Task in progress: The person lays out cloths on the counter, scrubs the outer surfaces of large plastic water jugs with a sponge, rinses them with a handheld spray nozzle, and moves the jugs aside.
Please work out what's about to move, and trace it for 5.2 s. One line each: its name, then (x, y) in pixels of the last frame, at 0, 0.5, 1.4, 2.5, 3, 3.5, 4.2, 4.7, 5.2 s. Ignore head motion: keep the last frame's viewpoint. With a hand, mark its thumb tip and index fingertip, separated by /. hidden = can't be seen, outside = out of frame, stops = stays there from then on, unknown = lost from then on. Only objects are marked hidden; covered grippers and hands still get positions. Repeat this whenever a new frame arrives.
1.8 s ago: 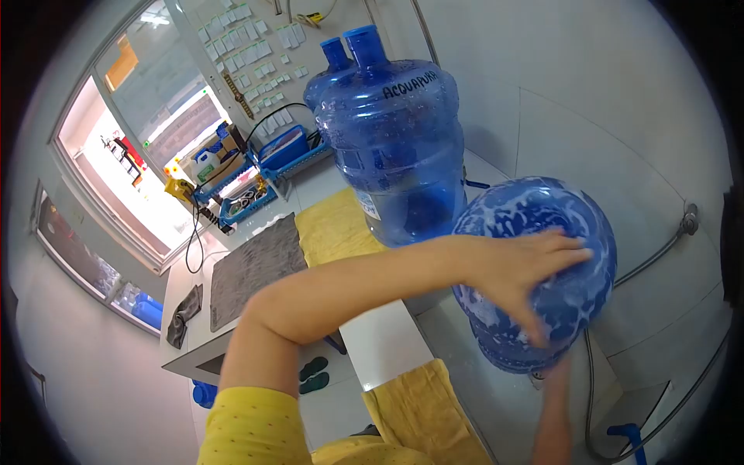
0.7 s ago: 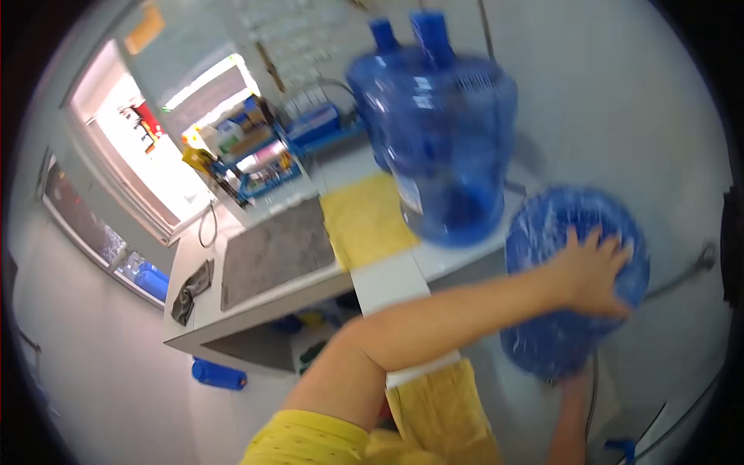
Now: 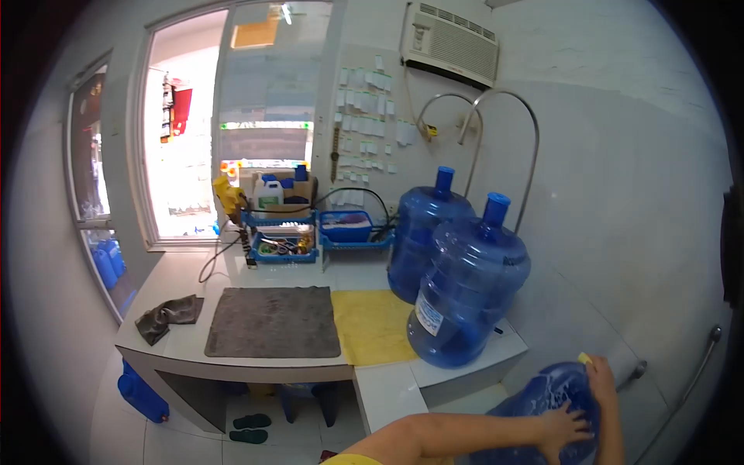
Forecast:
large blue plastic water jug: (546, 413) (548, 418) (555, 416) (555, 425) (559, 428) (557, 426) (554, 411) (539, 408) (543, 411)
yellow sponge: (585, 358) (591, 456) hidden hidden hidden hidden hidden hidden hidden
chrome spray nozzle with hose: hidden (707, 360) (705, 355) (592, 359) (607, 355) (588, 356) (591, 423) (626, 409) (622, 426)
left hand: outside/(592, 436) (570, 454)/(590, 417) (585, 452)/(594, 425) (596, 377)/(580, 355) (601, 379)/(595, 356) (598, 368)/(600, 362) (617, 401)/(605, 393) (589, 389)/(590, 369) (593, 401)/(603, 389)
right hand: (584, 371)/(583, 357) outside/(599, 455) (703, 351)/(698, 351) (601, 396)/(590, 415) (622, 378)/(613, 400) (592, 399)/(583, 421) (567, 438)/(555, 448) (601, 418)/(585, 435) (596, 437)/(581, 449)

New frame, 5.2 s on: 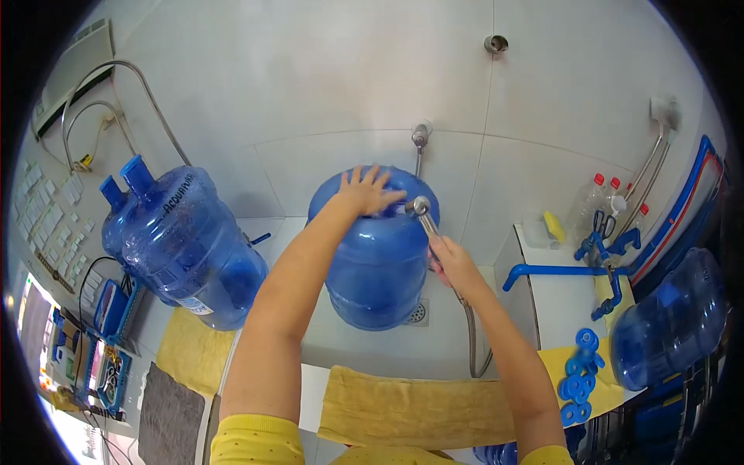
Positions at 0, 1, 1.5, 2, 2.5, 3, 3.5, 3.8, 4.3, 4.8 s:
chrome spray nozzle with hose: (427, 223) (417, 210) (430, 244) (437, 260) (399, 301) (436, 328) (433, 296) (438, 262) (418, 219) (415, 212)
left hand: (397, 205)/(399, 184) (401, 205)/(393, 184) (398, 227)/(377, 193) (359, 234)/(371, 204) (412, 308)/(408, 305) (441, 345)/(432, 337) (438, 309)/(436, 304) (451, 277)/(440, 271) (409, 203)/(403, 195) (393, 200)/(372, 174)
right hand: (434, 235)/(433, 256) (421, 225)/(422, 242) (434, 251)/(431, 270) (437, 266)/(431, 283) (409, 314)/(406, 301) (416, 280)/(430, 298) (447, 271)/(436, 274) (451, 281)/(430, 281) (427, 238)/(419, 248) (426, 228)/(420, 245)

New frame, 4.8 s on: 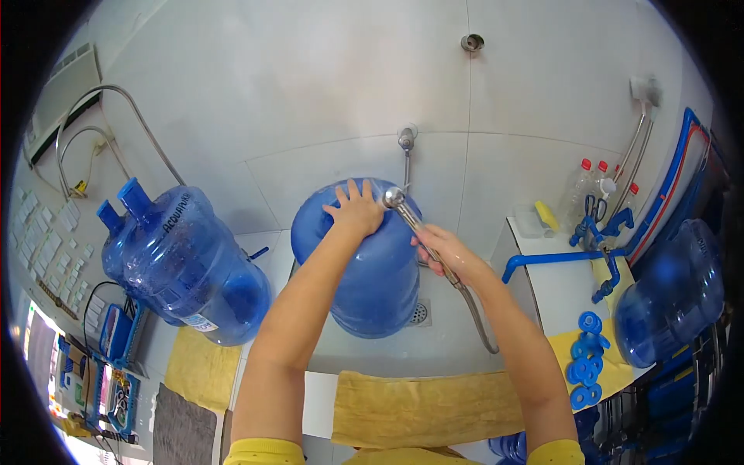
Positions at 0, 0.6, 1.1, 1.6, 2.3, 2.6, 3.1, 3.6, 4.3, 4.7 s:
large blue plastic water jug: (363, 257) (354, 251) (352, 254) (346, 255) (366, 247) (361, 250) (354, 253) (360, 257) (358, 254) (355, 252)
chrome spray nozzle with hose: (407, 213) (388, 335) (397, 343) (394, 344) (394, 344) (405, 336) (414, 328) (415, 329) (402, 342) (441, 242)
left hand: (385, 204)/(363, 181) (356, 199)/(363, 190) (358, 210)/(355, 193) (368, 207)/(347, 188) (378, 192)/(351, 184) (379, 193)/(352, 183) (365, 194)/(366, 187) (363, 192)/(358, 186) (381, 205)/(363, 185) (382, 194)/(355, 182)
right hand: (419, 227)/(415, 245) (401, 339)/(403, 325) (409, 343)/(409, 338) (405, 346)/(407, 338) (409, 349)/(408, 335) (416, 342)/(419, 329) (422, 335)/(429, 327) (420, 335)/(428, 328) (411, 347)/(416, 337) (451, 263)/(454, 269)

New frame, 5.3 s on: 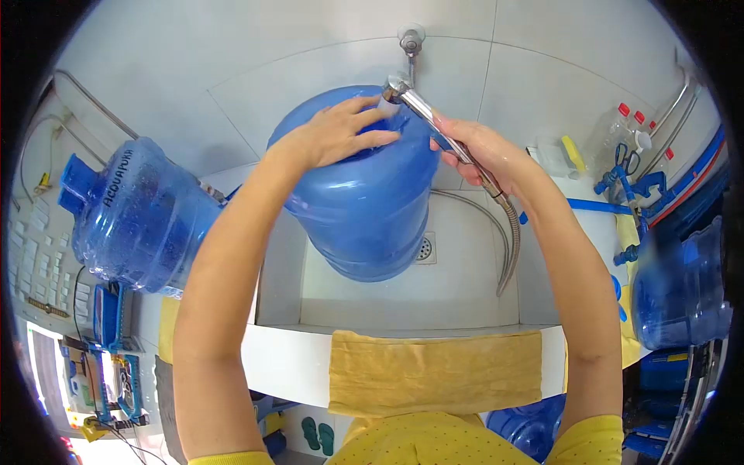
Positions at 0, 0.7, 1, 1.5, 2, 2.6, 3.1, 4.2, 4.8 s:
large blue plastic water jug: (358, 184) (361, 185) (360, 186) (361, 197) (351, 195) (331, 184) (356, 170) (310, 192) (324, 162)
chrome spray nozzle with hose: (418, 107) (387, 267) (396, 288) (399, 287) (396, 290) outside outside stops
left hand: (385, 144)/(403, 130) (377, 148)/(358, 111) (384, 177)/(348, 122) (369, 220)/(337, 138) (351, 213)/(312, 144) (347, 200)/(304, 134) (348, 185)/(312, 122) (347, 189)/(315, 124) (340, 172)/(303, 85)
right hand: (434, 119)/(435, 151) (399, 278)/(410, 262) (406, 294)/(410, 279) (414, 288)/(412, 280) (413, 290)/(406, 282) outside (561, 74)/(570, 50) (522, 193)/(521, 176) (421, 198)/(383, 205)

